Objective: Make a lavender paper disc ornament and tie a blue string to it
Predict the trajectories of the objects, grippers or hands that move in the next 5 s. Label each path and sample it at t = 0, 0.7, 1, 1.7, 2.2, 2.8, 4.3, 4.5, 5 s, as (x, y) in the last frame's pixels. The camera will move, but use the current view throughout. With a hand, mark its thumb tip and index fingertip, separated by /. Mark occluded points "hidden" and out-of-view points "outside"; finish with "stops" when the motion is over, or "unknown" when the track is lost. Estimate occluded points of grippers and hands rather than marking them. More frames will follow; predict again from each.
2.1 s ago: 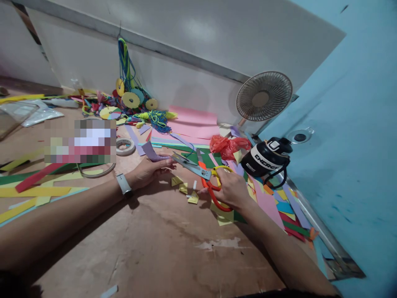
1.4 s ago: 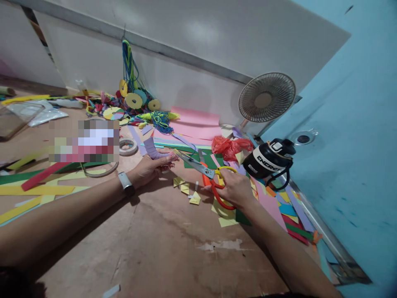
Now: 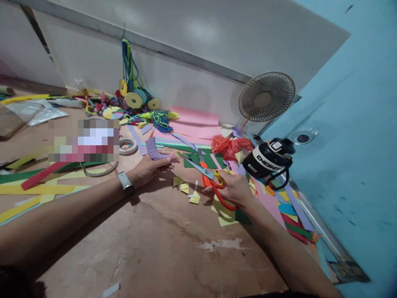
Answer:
lavender pleated paper strip: (153, 151) (153, 151) (153, 152) (155, 152) (156, 154) (156, 154) (155, 154) (157, 155) (159, 157)
scissors with orange and yellow handles: (210, 175) (209, 173) (209, 174) (209, 174) (209, 176) (216, 166) (222, 172) stops
small yellow paper piece: (177, 181) (177, 181) (177, 181) (177, 181) (177, 181) (177, 181) (188, 162) (182, 164) (183, 164)
left hand: (176, 158)/(176, 159) (176, 158)/(176, 157) (177, 158)/(177, 159) (178, 160)/(178, 159) (179, 163)/(179, 161) (177, 162)/(178, 161) (177, 161)/(179, 160) (177, 164)/(180, 165) (177, 167)/(180, 165)
right hand: (207, 184)/(217, 180) (206, 186)/(217, 180) (206, 184)/(218, 181) (206, 183)/(219, 178) (206, 184)/(217, 180) (213, 174)/(226, 173) (193, 163)/(187, 162) (191, 170)/(183, 168) (191, 166)/(189, 167)

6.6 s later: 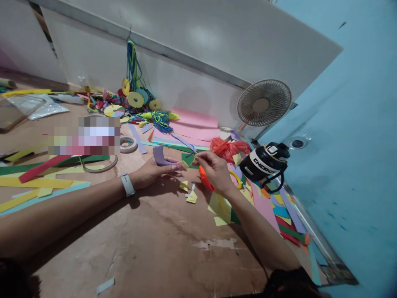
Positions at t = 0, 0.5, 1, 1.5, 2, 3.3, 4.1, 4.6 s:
right hand: (197, 159)/(195, 159) (196, 163)/(193, 157) (195, 169)/(188, 166) (194, 170)/(187, 167) (194, 170)/(187, 168) (189, 169)/(187, 171) (185, 170)/(185, 169) (183, 168)/(181, 158)

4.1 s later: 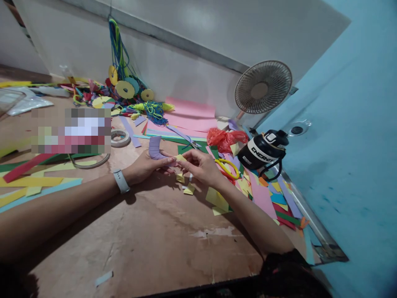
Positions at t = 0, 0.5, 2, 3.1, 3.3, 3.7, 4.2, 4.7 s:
small yellow paper piece: (180, 158) (180, 156) (181, 163) (182, 166) (183, 169) (181, 166) (180, 161) (179, 158)
right hand: (179, 162)/(180, 161) (178, 160)/(176, 150) (185, 161)/(177, 161) (183, 156)/(186, 149) (184, 155)/(187, 147) (181, 157)/(181, 155) (194, 145)/(192, 150) (191, 157)/(188, 155)

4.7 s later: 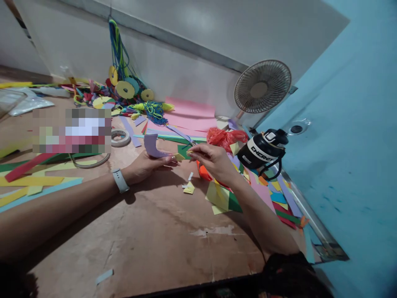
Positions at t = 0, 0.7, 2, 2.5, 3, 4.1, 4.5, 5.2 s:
right hand: (191, 156)/(188, 155) (188, 158)/(184, 155) (188, 161)/(183, 159) (185, 161)/(180, 161) (185, 161)/(181, 156) (191, 160)/(184, 158) stops

